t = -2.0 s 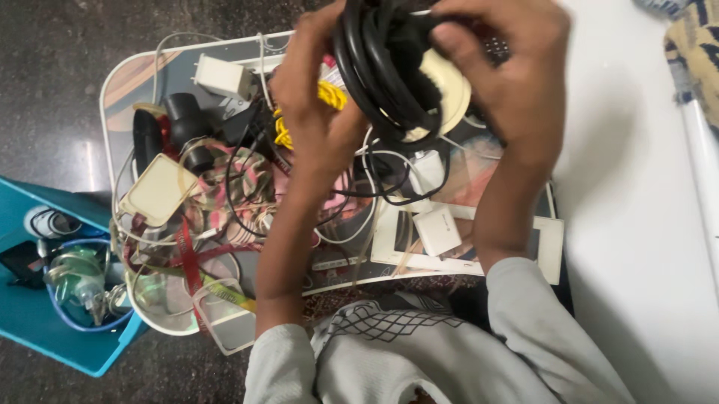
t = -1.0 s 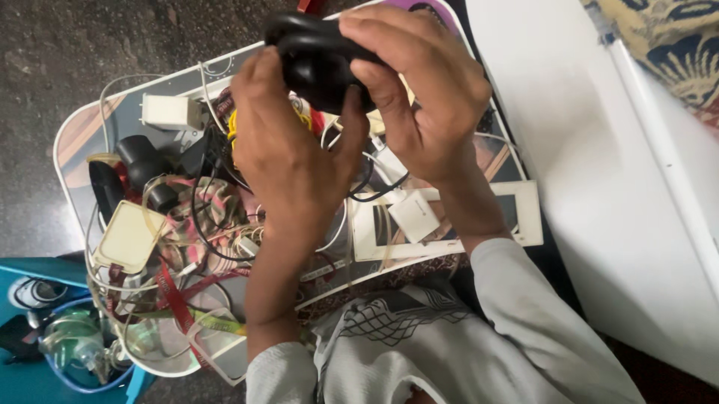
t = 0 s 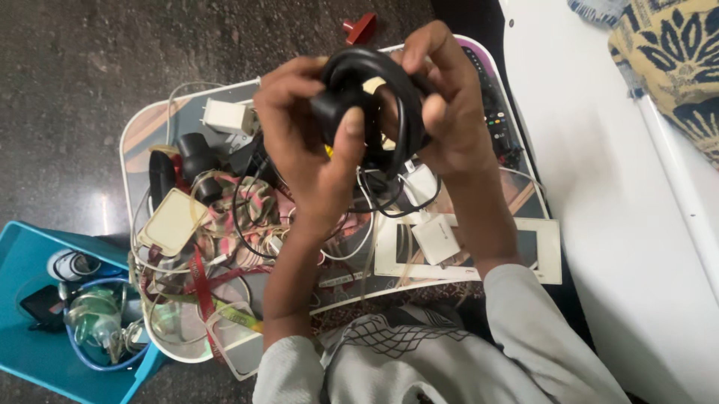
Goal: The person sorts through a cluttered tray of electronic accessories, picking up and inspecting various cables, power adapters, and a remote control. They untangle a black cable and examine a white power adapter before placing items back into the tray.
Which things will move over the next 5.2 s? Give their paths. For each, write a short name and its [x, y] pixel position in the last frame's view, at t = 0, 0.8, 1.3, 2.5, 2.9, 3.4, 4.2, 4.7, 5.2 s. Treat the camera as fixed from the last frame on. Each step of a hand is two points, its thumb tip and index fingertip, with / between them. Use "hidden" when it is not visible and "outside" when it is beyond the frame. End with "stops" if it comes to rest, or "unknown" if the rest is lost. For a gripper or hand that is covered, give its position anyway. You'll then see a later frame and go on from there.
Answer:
thick black bundled power cord: [371, 107] [217, 146] hidden [42, 331] stops
black power adapter: [247, 155] [247, 155] [247, 155] [256, 146] [256, 148] [112, 136] [352, 84] [371, 102] [345, 118]
black cable with two-pin plug: [376, 208] [376, 208] [376, 208] [376, 208] [376, 208] [298, 223] [336, 184] [341, 194] [352, 211]
black remote control: [494, 118] [494, 118] [494, 118] [483, 99] [487, 104] stops
left hand: [348, 117]/[310, 93] [183, 170]/[110, 189] [38, 282]/[6, 281] [262, 146]/[251, 138] [264, 165]/[256, 136] [133, 97]/[131, 87] [296, 122]/[287, 88] [321, 126]/[317, 115] [343, 148]/[336, 141]
right hand: [432, 112]/[409, 72] [410, 66]/[402, 69] [484, 89]/[483, 76] [491, 97]/[488, 98] [501, 88]/[512, 63] [274, 129]/[274, 55] [433, 53]/[431, 35] [444, 83]/[442, 66] [413, 65]/[402, 81]

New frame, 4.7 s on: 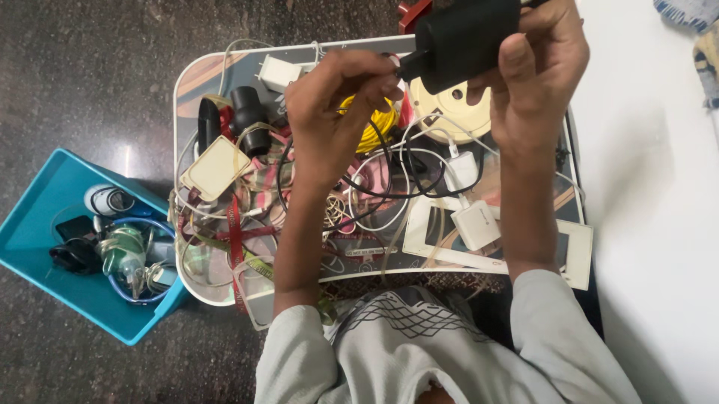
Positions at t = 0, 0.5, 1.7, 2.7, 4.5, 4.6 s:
black power adapter: [466, 40] [443, 49] [24, 122] [126, 294] stops
black cable with two-pin plug: [384, 157] [393, 175] [372, 174] [372, 174] hidden [394, 91]
left hand: [387, 78]/[386, 65] [408, 101]/[408, 88] [29, 142]/outside [221, 210]/[182, 184] unknown
right hand: [521, 48]/[516, 35] [493, 25]/[470, 47] [470, 86]/[479, 54] unknown

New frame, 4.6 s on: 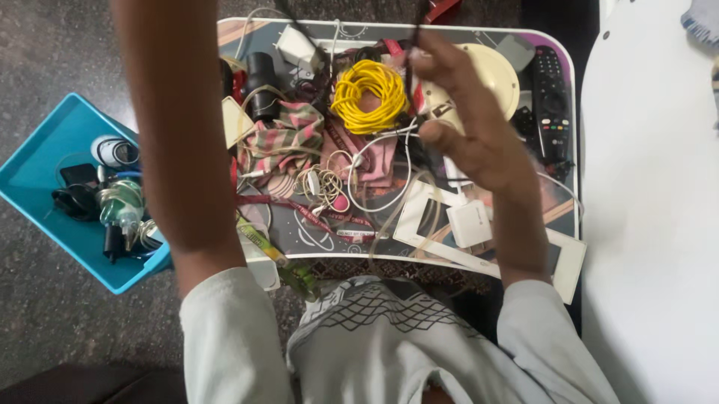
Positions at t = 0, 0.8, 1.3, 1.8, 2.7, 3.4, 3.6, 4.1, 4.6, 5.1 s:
black cable with two-pin plug: [411, 79] [391, 148] [392, 135] [373, 108] [425, 78] [384, 13] [380, 35] [386, 29] [400, 21] [394, 22]
left hand: outside [321, 95]/[317, 82] [332, 119]/[332, 94] [309, 79]/[300, 74] [347, 119]/[356, 103] outside/[215, 4] outside outside outside/[189, 2] outside/[191, 1]
right hand: [417, 133]/[419, 52] [542, 186]/[502, 163] [413, 107]/[410, 84] [342, 138]/[351, 74] [452, 90]/[448, 85] [492, 78]/[537, 51] [488, 98]/[506, 80] [523, 102]/[527, 98] [526, 118]/[536, 85] [521, 115]/[546, 70]

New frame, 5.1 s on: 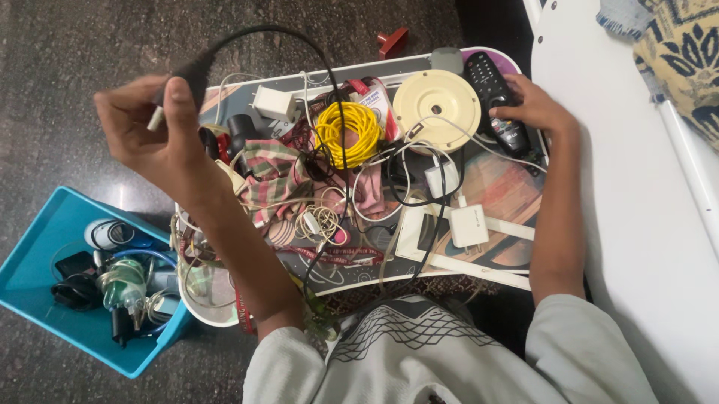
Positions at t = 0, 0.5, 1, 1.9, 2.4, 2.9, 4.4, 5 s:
black cable with two-pin plug: [335, 84] [419, 82] [430, 107] [322, 155] [300, 172] [301, 161] [463, 162] [207, 228]
left hand: [175, 79]/[154, 97] [302, 83]/[288, 64] [403, 135]/[401, 118] [240, 110]/[242, 88] [305, 171]/[264, 133] [240, 116]/[206, 91] [454, 232]/[453, 235] [219, 193]/[182, 204]
right hand: [484, 115]/[496, 69] [490, 35]/[488, 7] [465, 69]/[455, 61] [384, 163]/[372, 150] [366, 190]/[353, 189] [403, 176]/[387, 161] [512, 104]/[507, 86] [333, 223]/[316, 227]

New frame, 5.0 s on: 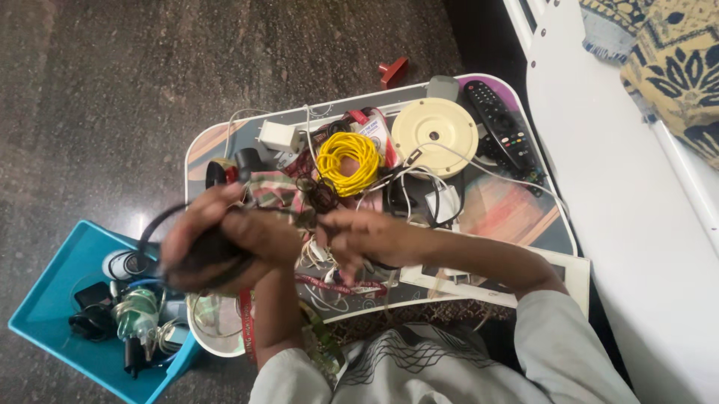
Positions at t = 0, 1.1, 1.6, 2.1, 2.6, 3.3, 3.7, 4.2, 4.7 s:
black cable with two-pin plug: [213, 247] [246, 206] [274, 117] [279, 118] [199, 150] [251, 166] [254, 158] [211, 198] [257, 139]
white charger with white cable: [443, 203] [443, 203] [443, 203] [443, 203] [402, 187] [386, 201] [386, 201] [379, 190] [385, 195]
white square power adapter: [456, 272] [456, 272] [456, 272] [456, 272] [456, 272] [421, 242] [426, 223] [432, 204] [437, 189]
white rectangular plastic frame: [494, 277] [494, 277] [494, 277] [494, 277] [494, 277] [481, 241] [477, 238] stops
left hand: [223, 214]/[189, 225] [267, 231]/[247, 167] [341, 130]/[292, 133] [330, 121]/[300, 106] [243, 123]/[178, 102] [251, 135]/[238, 104] [262, 132]/[240, 96] [259, 152]/[194, 145] [307, 144]/[277, 148]
right hand: [334, 240]/[319, 245] [331, 189]/[315, 171] [368, 144]/[362, 132] [386, 173]/[382, 134] [410, 211]/[394, 155] [408, 256]/[397, 209] [408, 219]/[406, 186] [394, 190]/[399, 171] [428, 204]/[408, 140]

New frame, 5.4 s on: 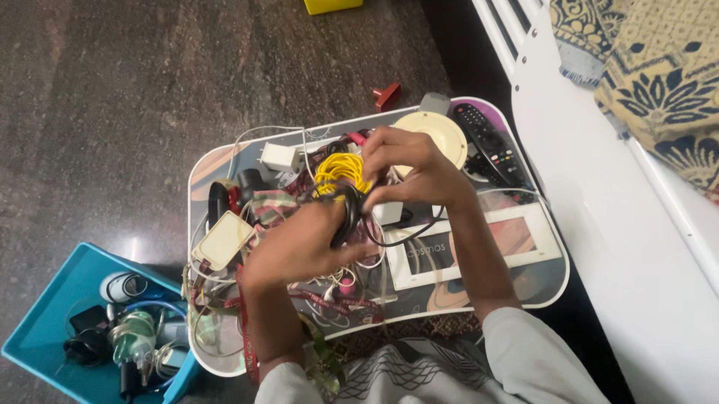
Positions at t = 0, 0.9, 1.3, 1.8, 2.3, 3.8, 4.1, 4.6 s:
black cable with two-pin plug: [343, 208] [284, 146] [298, 151] [323, 188] [316, 160] [278, 141] [278, 138] [328, 152]
white charger with white cable: [388, 210] [384, 197] [388, 182] [395, 187] [393, 197] [381, 207] stops
left hand: [370, 254]/[335, 234] [313, 118]/[276, 100] [356, 187]/[315, 167] [354, 168]/[359, 140] [343, 157]/[336, 120] [320, 146]/[300, 150] [319, 153]/[297, 156] [351, 182]/[341, 168]
right hand: [368, 207]/[371, 181] [346, 174]/[350, 159] [363, 155]/[366, 145] [374, 157]/[372, 149] [367, 166]/[374, 156] [425, 231]/[428, 221] [432, 220]/[435, 210] [405, 232]/[398, 225]

